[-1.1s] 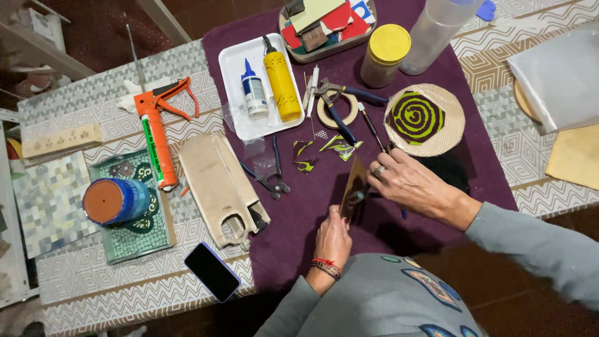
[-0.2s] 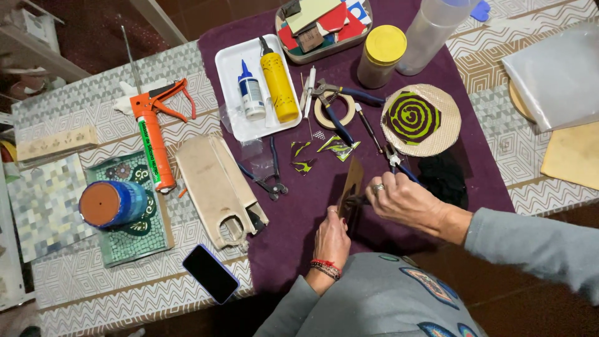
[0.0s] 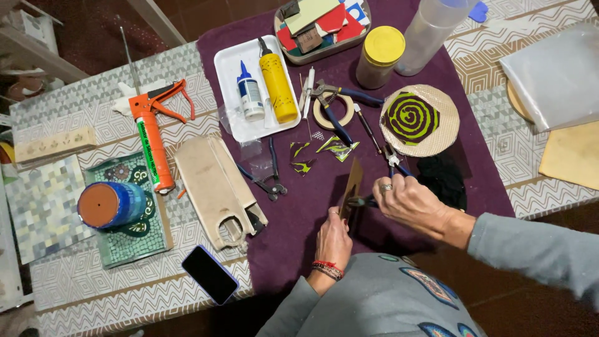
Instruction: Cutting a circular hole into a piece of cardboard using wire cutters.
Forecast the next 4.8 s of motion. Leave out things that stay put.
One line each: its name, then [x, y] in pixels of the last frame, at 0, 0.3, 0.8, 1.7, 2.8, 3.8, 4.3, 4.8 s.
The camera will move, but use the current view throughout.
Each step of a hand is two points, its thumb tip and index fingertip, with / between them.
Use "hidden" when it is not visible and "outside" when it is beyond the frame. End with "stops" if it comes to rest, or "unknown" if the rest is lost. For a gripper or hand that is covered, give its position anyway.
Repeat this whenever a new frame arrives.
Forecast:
blue-handled wire cutters: [368, 201] [374, 202] [377, 207] [370, 227] [375, 199] [375, 202] [378, 207] [372, 225]
right hand: [391, 189]/[392, 189] [402, 189]/[398, 188] [397, 222]/[397, 208] [382, 243]/[388, 254] [393, 192]/[383, 174] [401, 198]/[400, 195] [401, 218]/[397, 216] [378, 235]/[381, 245]

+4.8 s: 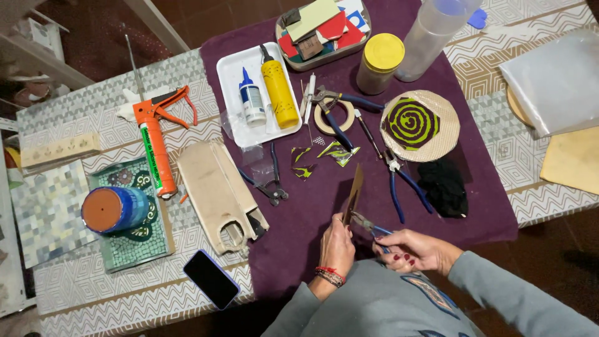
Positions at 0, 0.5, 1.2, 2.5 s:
right hand: [381, 241]/[383, 250] [379, 241]/[378, 256] [388, 232]/[397, 238] [379, 236]/[384, 246]

